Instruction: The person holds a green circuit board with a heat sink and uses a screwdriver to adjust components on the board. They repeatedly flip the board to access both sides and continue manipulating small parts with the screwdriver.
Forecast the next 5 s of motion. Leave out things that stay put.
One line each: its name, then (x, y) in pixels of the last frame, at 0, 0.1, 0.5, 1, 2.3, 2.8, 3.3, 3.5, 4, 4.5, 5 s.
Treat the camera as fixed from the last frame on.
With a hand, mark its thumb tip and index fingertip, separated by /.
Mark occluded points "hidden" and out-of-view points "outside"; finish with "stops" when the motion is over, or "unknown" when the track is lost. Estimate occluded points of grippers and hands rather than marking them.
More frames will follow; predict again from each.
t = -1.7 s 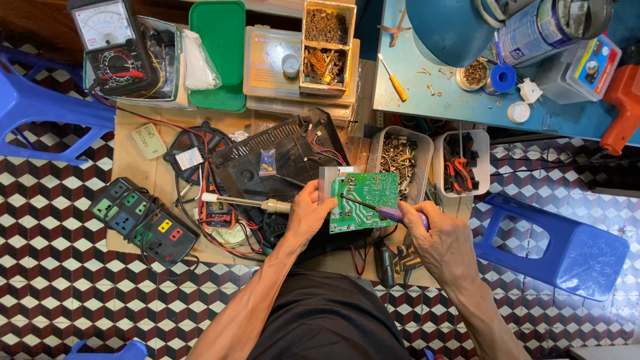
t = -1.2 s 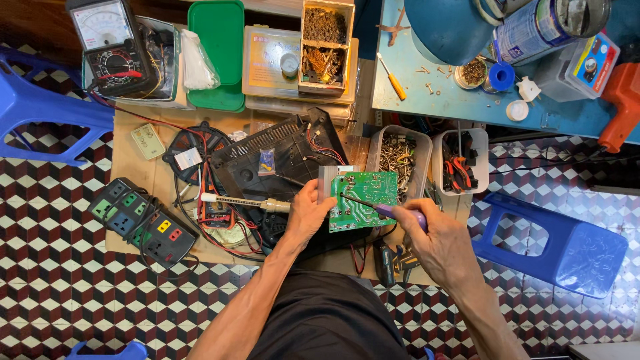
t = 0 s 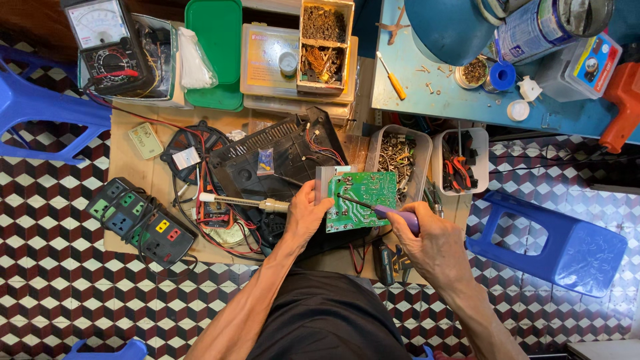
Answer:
purple-handled screwdriver: (383, 210) (382, 210) (377, 216) (375, 216) (363, 214) (372, 220) (373, 220) (374, 219) (382, 214) (378, 215) (364, 203)
right hand: (392, 217)/(402, 214) (390, 215)/(401, 215) (377, 224)/(380, 214) (378, 221)/(381, 214) (372, 229)/(370, 217) (371, 224)/(374, 215) (373, 223)/(375, 213) (374, 224)/(377, 216) (384, 222)/(389, 209) (381, 223)/(384, 212) (386, 223)/(377, 209)

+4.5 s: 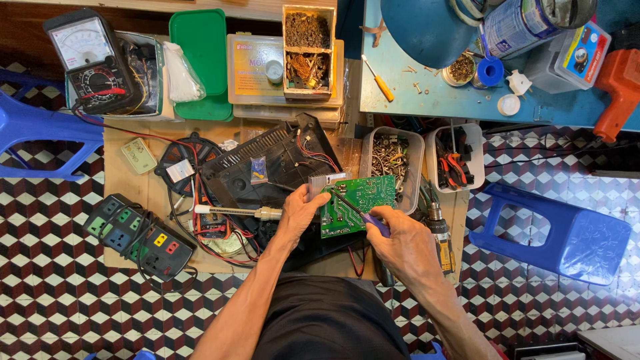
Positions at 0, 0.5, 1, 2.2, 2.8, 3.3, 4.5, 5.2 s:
green circuit board with heat sink: (353, 204) (351, 204) (350, 203) (348, 204) (347, 205) (357, 202) (348, 202) (340, 207)
purple-handled screwdriver: (367, 217) (352, 206) (351, 206) (351, 206) (350, 212) (394, 180) stops
left hand: (327, 196)/(323, 192) (326, 197)/(324, 190) (325, 197)/(323, 190) (323, 198)/(321, 191) (323, 197)/(321, 192) (328, 205)/(329, 188) (316, 208)/(314, 187) (314, 201)/(308, 182)
right hand: (371, 226)/(373, 214) (375, 225)/(366, 211) (364, 221)/(363, 212) (358, 219)/(360, 207) (363, 233)/(371, 228) (416, 181)/(411, 171) (407, 182)/(376, 190) (394, 191)/(380, 212)

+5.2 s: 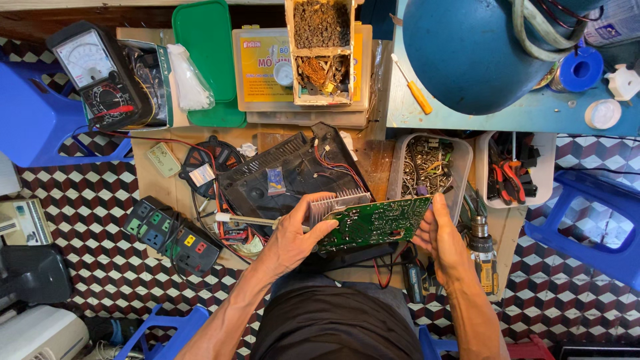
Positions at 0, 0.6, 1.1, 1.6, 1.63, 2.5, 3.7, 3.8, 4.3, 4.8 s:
green circuit board with heat sink: (368, 221) (389, 251) (394, 297) (381, 270) (383, 268) (368, 248) (430, 185) (428, 185) (416, 164) (381, 203)
left hand: (333, 223)/(329, 197) (349, 258)/(353, 232) (361, 297)/(396, 292) (333, 240)/(329, 200) (330, 239)/(330, 203) (329, 228)/(339, 204) (409, 194)/(398, 112) (410, 192)/(397, 111) (411, 173)/(369, 131) (325, 166)/(354, 168)
right hand: (440, 201)/(421, 221) (479, 240)/(426, 238) (408, 254)/(376, 262) (428, 266)/(420, 250) (429, 265)/(420, 249) (408, 280)/(419, 260) (455, 173)/(454, 157) (454, 173)/(453, 156) (420, 193)/(434, 179) (357, 232)/(377, 207)

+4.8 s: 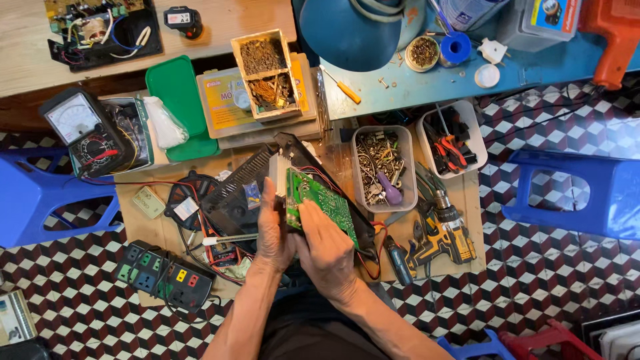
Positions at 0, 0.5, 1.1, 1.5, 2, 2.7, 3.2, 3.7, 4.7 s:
green circuit board with heat sink: (315, 205) (291, 227) (360, 234) (364, 212) (362, 183) (360, 180) (350, 194) (344, 197) (350, 188)
left hand: (267, 184)/(293, 183) (235, 213)/(267, 201) (268, 200)/(312, 187) (284, 174)/(325, 172) (294, 146)/(328, 146) (291, 147)/(323, 144) (269, 149)/(314, 159) (265, 155)/(323, 155) (264, 150)/(310, 155)
right hand: (299, 231)/(305, 203) (362, 232)/(357, 221) (409, 272)/(406, 245) (410, 248)/(405, 231) (404, 216)/(402, 202) (399, 213)/(397, 201) (399, 208)/(389, 198) (391, 200)/(387, 184) (400, 195)/(397, 176)

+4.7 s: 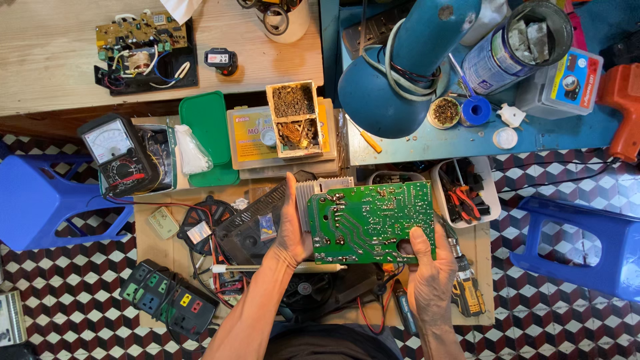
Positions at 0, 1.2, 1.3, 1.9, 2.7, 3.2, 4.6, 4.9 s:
left hand: (287, 178)/(330, 186) (288, 176)/(332, 188) (288, 176)/(334, 187) (288, 177)/(332, 189) (289, 178)/(332, 189) (289, 182)/(325, 197) (288, 194)/(337, 199) (289, 197)/(337, 200)
right hand: (417, 234)/(414, 215) (415, 236)/(410, 221) (415, 235)/(410, 220) (414, 237)/(408, 221) (414, 238)/(410, 221) (415, 241)/(413, 223) (439, 173)/(433, 168) (438, 123)/(443, 107)

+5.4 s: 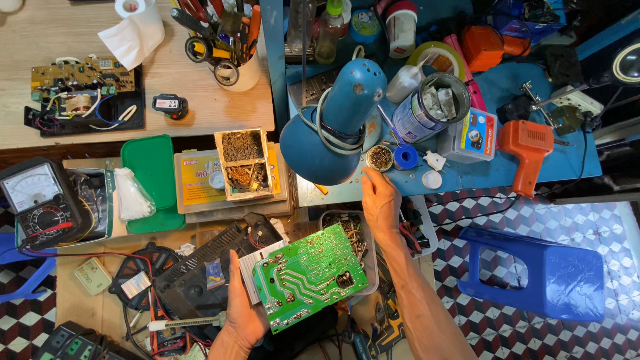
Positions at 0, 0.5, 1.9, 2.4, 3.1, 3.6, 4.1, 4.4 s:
green circuit board with heat sink: (308, 276) (308, 278) (303, 280) (303, 282) (303, 284) (303, 284) (301, 278) (296, 281)
small metal screw: hidden hidden (352, 187) (361, 192) (345, 186) (353, 190) (325, 228) (289, 260)
right hand: (365, 177)/(365, 168) (360, 177)/(367, 174) (358, 184)/(357, 181) (374, 187)/(365, 190) (368, 190)/(353, 182) (365, 192)/(357, 187) (339, 223)/(336, 219) (294, 263)/(294, 256)

